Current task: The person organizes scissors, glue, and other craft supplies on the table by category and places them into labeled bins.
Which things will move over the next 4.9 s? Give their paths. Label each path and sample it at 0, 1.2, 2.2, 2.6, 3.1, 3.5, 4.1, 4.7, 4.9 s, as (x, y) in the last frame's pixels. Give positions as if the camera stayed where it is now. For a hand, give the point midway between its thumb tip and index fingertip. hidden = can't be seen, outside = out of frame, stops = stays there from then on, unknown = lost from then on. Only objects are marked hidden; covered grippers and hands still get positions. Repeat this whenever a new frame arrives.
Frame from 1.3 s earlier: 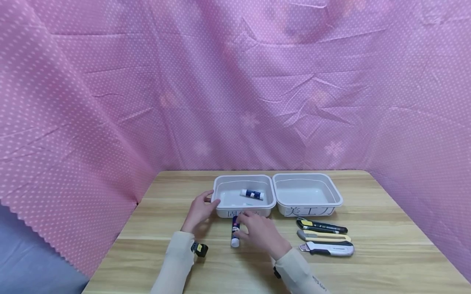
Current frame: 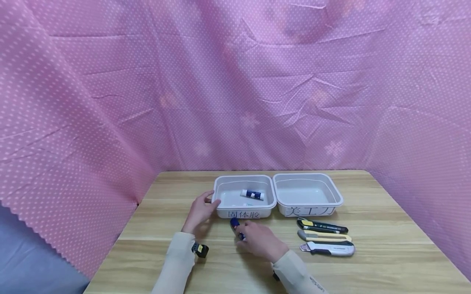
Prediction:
glue stick with dark blue cap: (238, 231) (250, 233) (255, 199) (253, 197) (250, 196) (248, 201) stops
right hand: (233, 240) (253, 234) (258, 202) (255, 199) (253, 197) (251, 199) (251, 199) (273, 206) (286, 213)

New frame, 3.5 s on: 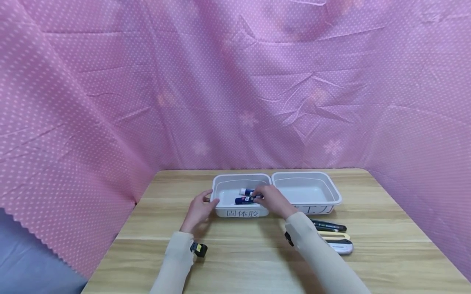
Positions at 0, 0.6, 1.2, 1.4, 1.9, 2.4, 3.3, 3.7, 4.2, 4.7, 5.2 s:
white and black utility knife: (336, 247) (336, 247) (336, 247) (336, 247) (336, 247) (336, 247) (327, 254) (327, 256) (326, 256) (326, 258) (328, 252)
right hand: (250, 198) (250, 198) (272, 206) (284, 213) (313, 229) (325, 244) (331, 254) (332, 254) (331, 258) (329, 258) (330, 252)

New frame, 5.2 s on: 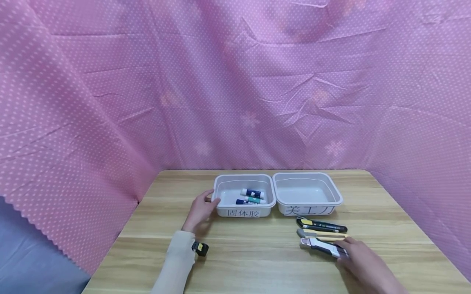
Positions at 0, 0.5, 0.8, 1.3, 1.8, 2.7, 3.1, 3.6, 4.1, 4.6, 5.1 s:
white and black utility knife: (326, 247) (328, 239) (328, 231) (328, 217) (328, 194) (304, 187) (304, 189) (304, 193) (302, 196) stops
right hand: (331, 252) (333, 245) (334, 238) (334, 221) (334, 199) (308, 190) (306, 191) (306, 197) (305, 193) (303, 189) (306, 187)

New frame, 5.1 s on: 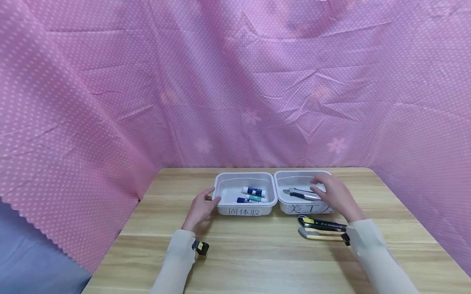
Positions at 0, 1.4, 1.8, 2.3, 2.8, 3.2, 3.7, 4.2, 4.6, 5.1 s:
yellow utility knife with grey tip: (325, 234) (325, 234) (326, 237) (326, 237) (323, 240) (323, 240) (323, 239) (321, 231) (320, 224) (314, 203)
right hand: (308, 185) (327, 239) (326, 243) (325, 243) (325, 246) (323, 246) (324, 244) (324, 236) (322, 227) (320, 209)

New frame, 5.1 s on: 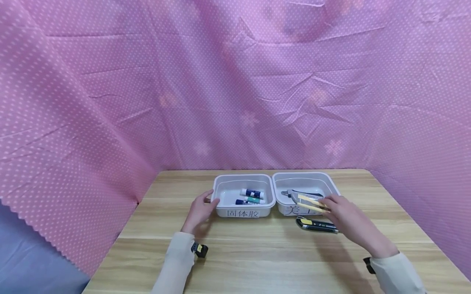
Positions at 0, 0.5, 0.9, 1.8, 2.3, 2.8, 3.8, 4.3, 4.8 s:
yellow utility knife with grey tip: (311, 203) (310, 185) (306, 176) (304, 185) (303, 190) (302, 197) (303, 197) hidden hidden
right hand: (316, 208) (313, 192) (310, 182) (305, 188) (304, 193) (305, 197) (305, 197) (305, 196) (308, 191)

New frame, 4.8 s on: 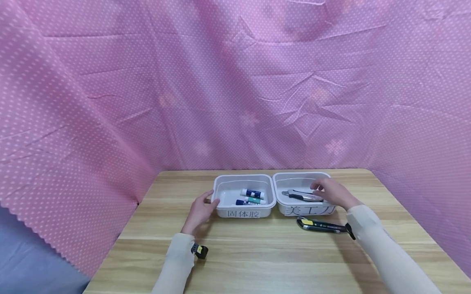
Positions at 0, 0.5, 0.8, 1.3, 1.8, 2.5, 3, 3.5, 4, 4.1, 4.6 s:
right hand: (308, 191) (311, 192) (312, 198) (320, 212) (323, 222) (325, 226) (323, 230) stops

